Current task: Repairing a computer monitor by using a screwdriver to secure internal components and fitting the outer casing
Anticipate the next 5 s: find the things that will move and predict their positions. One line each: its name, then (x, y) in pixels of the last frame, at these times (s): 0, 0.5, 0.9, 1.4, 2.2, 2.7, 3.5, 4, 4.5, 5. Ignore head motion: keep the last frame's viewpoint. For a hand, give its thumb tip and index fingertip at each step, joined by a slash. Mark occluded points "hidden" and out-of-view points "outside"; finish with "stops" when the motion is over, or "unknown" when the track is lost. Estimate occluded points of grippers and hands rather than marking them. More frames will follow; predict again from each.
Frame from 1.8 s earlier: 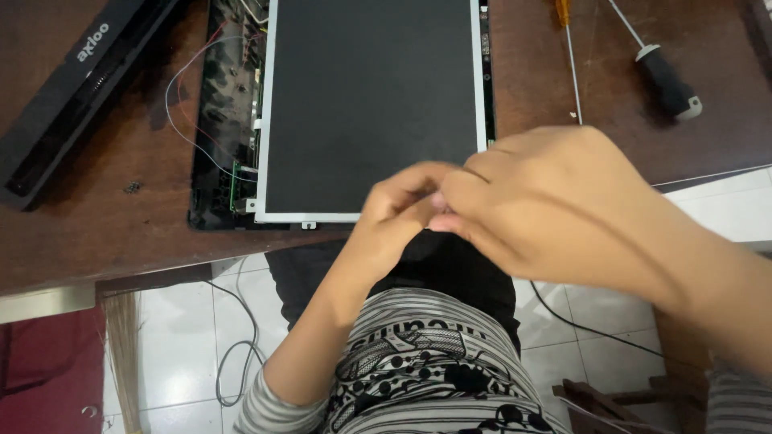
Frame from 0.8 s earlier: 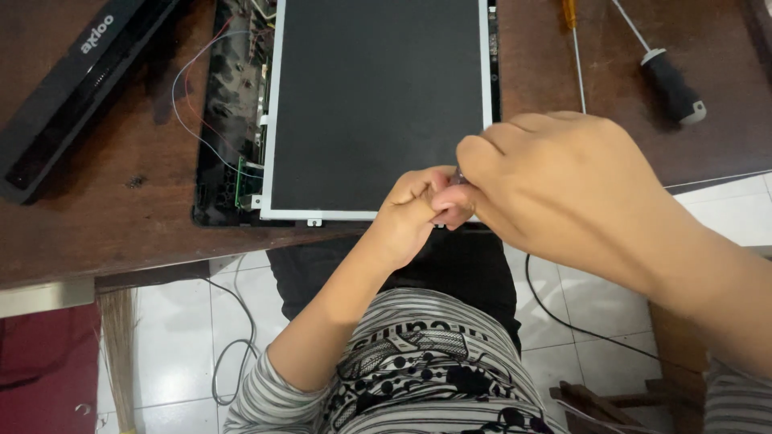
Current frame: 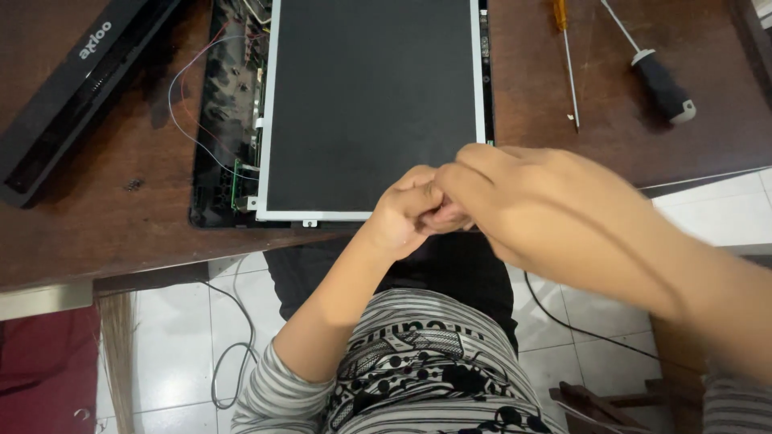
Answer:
screwdriver with translucent red handle: hidden hidden (463, 190) (466, 184) (432, 187) (511, 231) (568, 248) (525, 248) (608, 203) (564, 186)
left hand: (443, 189)/(435, 220) (445, 175)/(446, 213) (443, 188)/(466, 217) (203, 262)/(217, 250) (162, 227)/(168, 225) (334, 227)/(334, 220) (410, 232)/(412, 224) (369, 236)/(369, 231) (475, 234)/(482, 234) (460, 222)/(494, 199)
right hand: (505, 201)/(469, 205) (469, 194)/(464, 189) (466, 197)/(457, 198) (456, 199)/(454, 167) (425, 201)/(422, 168) (552, 250)/(512, 252) (608, 260)/(585, 253) (570, 262)/(586, 243) (590, 214)/(612, 191) (551, 190)/(554, 180)

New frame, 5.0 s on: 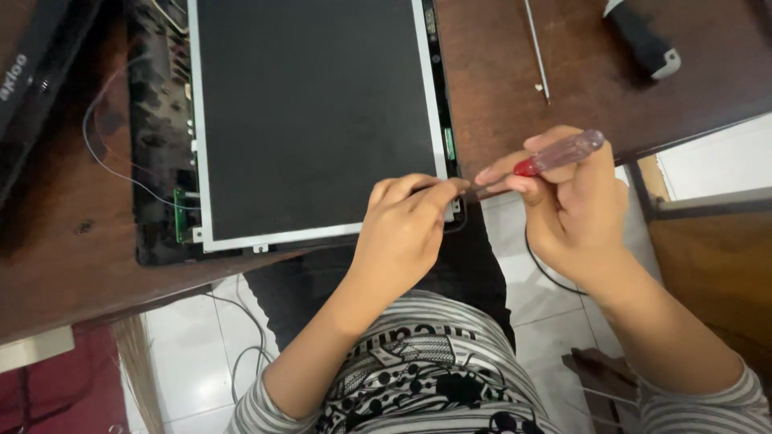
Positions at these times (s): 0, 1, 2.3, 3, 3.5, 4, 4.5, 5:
screwdriver with translucent red handle: (531, 166) (510, 168) (494, 177) (489, 181) (491, 182) (492, 186) (488, 186) (493, 179)
left hand: (430, 214)/(463, 187) (472, 211)/(467, 191) (463, 203)/(465, 191) stops
right hand: (515, 174)/(520, 160) (470, 183)/(524, 154) (467, 187)/(466, 185) (461, 194)/(470, 189) (464, 191)/(471, 190) (463, 195)/(475, 198) (468, 190)/(474, 199) (465, 190)/(482, 193)

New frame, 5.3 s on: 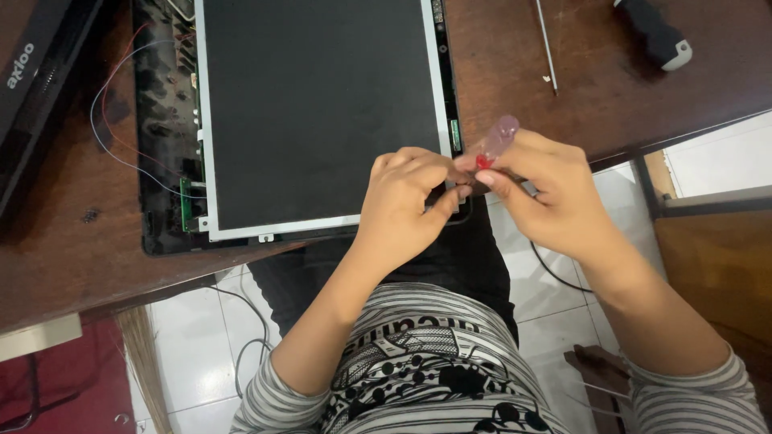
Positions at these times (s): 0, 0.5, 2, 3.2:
screwdriver with translucent red handle: (487, 157) (490, 167) (468, 169) hidden
left hand: (464, 191)/(465, 183) (466, 192)/(466, 186) (462, 186)/(465, 183) (441, 200)/(436, 201)
right hand: (478, 173)/(462, 165) (477, 183)/(476, 157) (486, 134)/(462, 152) (432, 142)/(431, 129)

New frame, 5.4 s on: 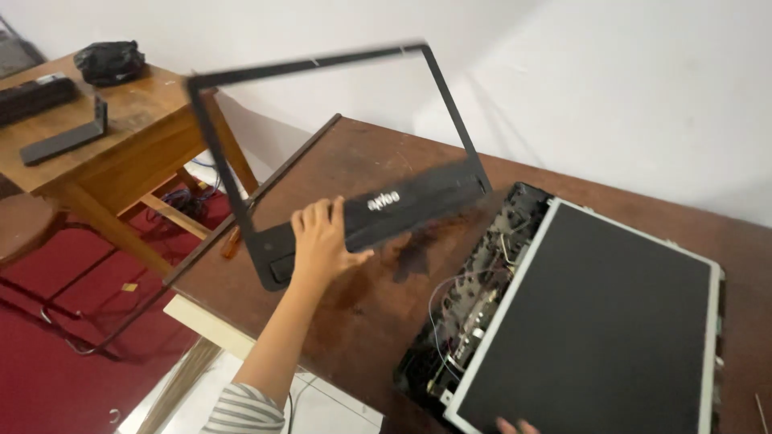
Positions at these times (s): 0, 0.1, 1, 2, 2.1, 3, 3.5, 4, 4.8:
black Axioo monitor bezel: (384, 200) (375, 187) (415, 269) (213, 347) (239, 346) (353, 346) (403, 368) outside outside
monitor body with LCD panel: hidden (587, 328) (672, 410) (595, 393) (594, 389) (560, 412) (595, 414) stops
left hand: (371, 258)/(338, 201) (369, 245)/(325, 191) (376, 340)/(313, 261) (258, 405)/(168, 385) (280, 412)/(194, 380) (330, 431)/(291, 362) outside/(318, 353) outside outside

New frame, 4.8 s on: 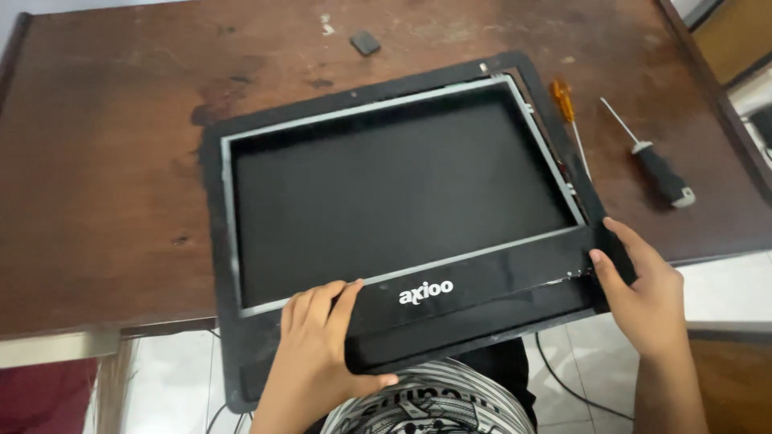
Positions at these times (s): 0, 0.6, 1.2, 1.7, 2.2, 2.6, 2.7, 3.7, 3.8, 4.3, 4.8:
black Axioo monitor bezel: (426, 292) (427, 285) (423, 279) (411, 258) (414, 252) stops
left hand: (394, 383)/(357, 284) (397, 375)/(361, 280) (396, 367)/(374, 283) (377, 357)/(370, 263) (380, 353)/(375, 265) (379, 352)/(374, 268) (379, 352)/(374, 266) (382, 350)/(378, 265) (383, 350)/(377, 265) (387, 345)/(379, 261) (390, 342)/(381, 265)
right hand: (599, 254)/(609, 223) (589, 250)/(596, 220) (587, 249)/(591, 223) (652, 268)/(640, 268) (504, 332)/(506, 311) (566, 288)/(573, 296) (570, 284)/(577, 291) (560, 308)/(548, 302) (559, 314)/(539, 296) (528, 287)/(522, 288) (548, 336)/(529, 299)

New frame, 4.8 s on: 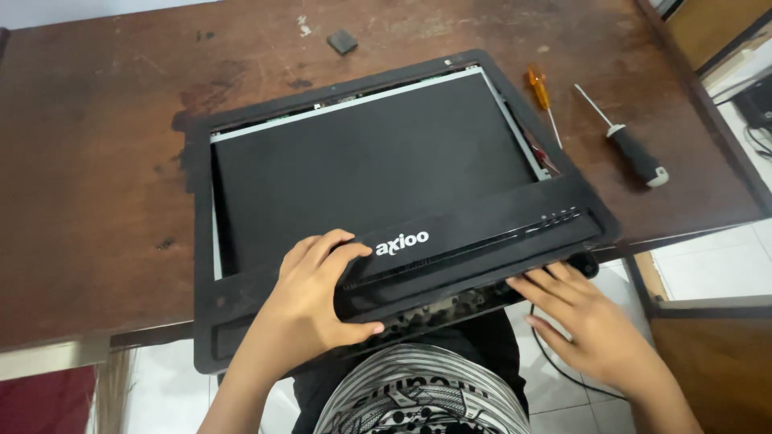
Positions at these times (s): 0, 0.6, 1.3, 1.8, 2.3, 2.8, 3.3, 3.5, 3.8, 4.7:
black Axioo monitor bezel: (402, 242) (406, 256) (412, 266) (415, 276) (417, 270) (421, 273) (404, 273) (406, 274) (405, 274) (402, 267)
left hand: (379, 331)/(367, 257) (382, 341)/(374, 276) (388, 352)/(378, 282) (392, 360)/(379, 290) (396, 356)/(379, 291) (302, 303)/(270, 267) (240, 308)/(208, 274) (244, 314)/(211, 274) (245, 304)/(213, 272) (388, 285)/(359, 225)
right hand: (534, 318)/(514, 284) (591, 238)/(589, 206) (596, 254)/(594, 225) (590, 254)/(589, 224) (588, 250)/(585, 221) (585, 247)/(601, 211) (589, 249)/(593, 217) (585, 254)/(587, 221) (583, 254)/(587, 220) (407, 297)/(404, 234)

